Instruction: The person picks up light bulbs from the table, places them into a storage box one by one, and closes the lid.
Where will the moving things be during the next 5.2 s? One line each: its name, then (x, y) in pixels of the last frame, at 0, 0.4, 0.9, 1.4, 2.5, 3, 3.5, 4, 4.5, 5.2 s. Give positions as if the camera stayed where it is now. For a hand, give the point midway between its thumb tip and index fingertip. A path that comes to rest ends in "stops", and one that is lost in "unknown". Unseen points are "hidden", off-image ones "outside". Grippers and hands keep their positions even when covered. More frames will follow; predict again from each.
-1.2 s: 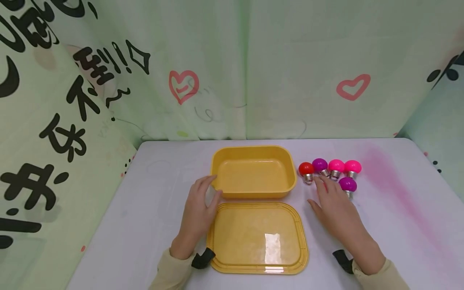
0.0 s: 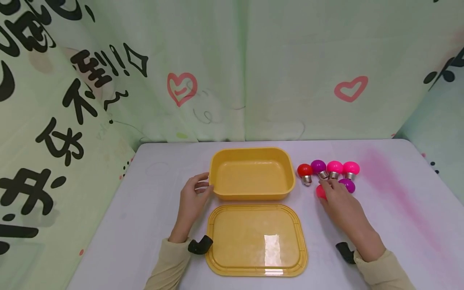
pink light bulb: (322, 192) (322, 192) (323, 192) (318, 186) (287, 169) (268, 167) (252, 166) (240, 163) (232, 164) (228, 169)
right hand: (323, 192) (323, 193) (322, 193) (319, 189) (288, 170) (269, 167) (254, 167) (243, 165) (237, 165) (233, 167)

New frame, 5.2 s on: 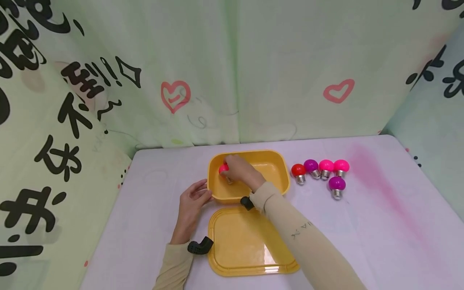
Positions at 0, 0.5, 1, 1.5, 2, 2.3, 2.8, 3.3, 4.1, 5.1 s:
right hand: (230, 169) (229, 170) (232, 166) (240, 165) (251, 167) (258, 167) (270, 168) (284, 166) (297, 165) (300, 170)

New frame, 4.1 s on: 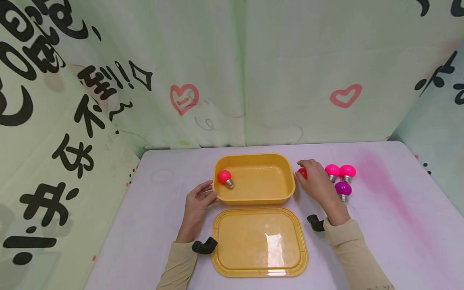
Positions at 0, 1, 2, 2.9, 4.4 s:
red light bulb: (302, 173) (305, 174) (303, 174) (298, 167) (252, 180)
right hand: (302, 168) (305, 174) (304, 174) (299, 167) (255, 180)

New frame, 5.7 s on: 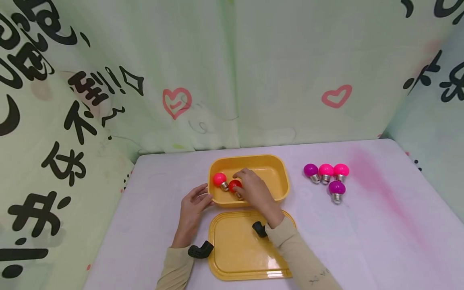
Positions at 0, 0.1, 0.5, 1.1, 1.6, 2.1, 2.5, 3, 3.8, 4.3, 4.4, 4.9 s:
purple light bulb: (336, 191) (336, 191) (336, 191) (336, 191) (336, 191) (336, 191) (336, 191) (336, 191) (336, 190) (328, 186) (322, 186) (305, 181)
right hand: (239, 183) (241, 182) (251, 178) (269, 176) (289, 176) (306, 176) (319, 178) (330, 183) (333, 189) (325, 184) (320, 185) (303, 180)

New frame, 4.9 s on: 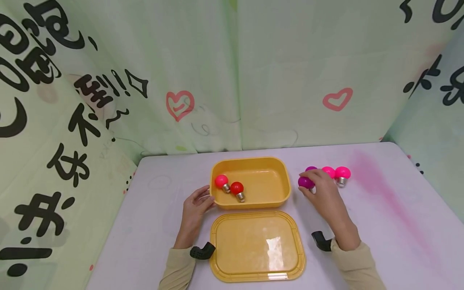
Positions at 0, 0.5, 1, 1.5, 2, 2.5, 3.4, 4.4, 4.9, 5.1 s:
purple light bulb: (307, 183) (289, 180) (273, 180) (261, 184) (255, 185) (251, 186) stops
right hand: (305, 182) (287, 178) (273, 180) (261, 184) (256, 184) (252, 185) (258, 182) (285, 176) (297, 174) (301, 173)

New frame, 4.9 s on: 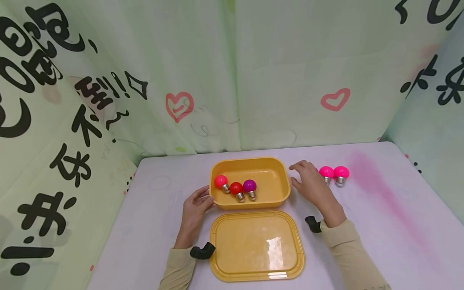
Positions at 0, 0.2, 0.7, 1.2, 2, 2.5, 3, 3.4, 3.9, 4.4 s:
purple light bulb: (311, 174) (311, 174) (311, 174) (307, 173) (302, 171) (292, 170) (282, 170) (273, 173) (266, 178) (264, 181)
right hand: (296, 174) (300, 173) (305, 170) (307, 172) (304, 171) (294, 170) (284, 170) (276, 173) (268, 177) (266, 180)

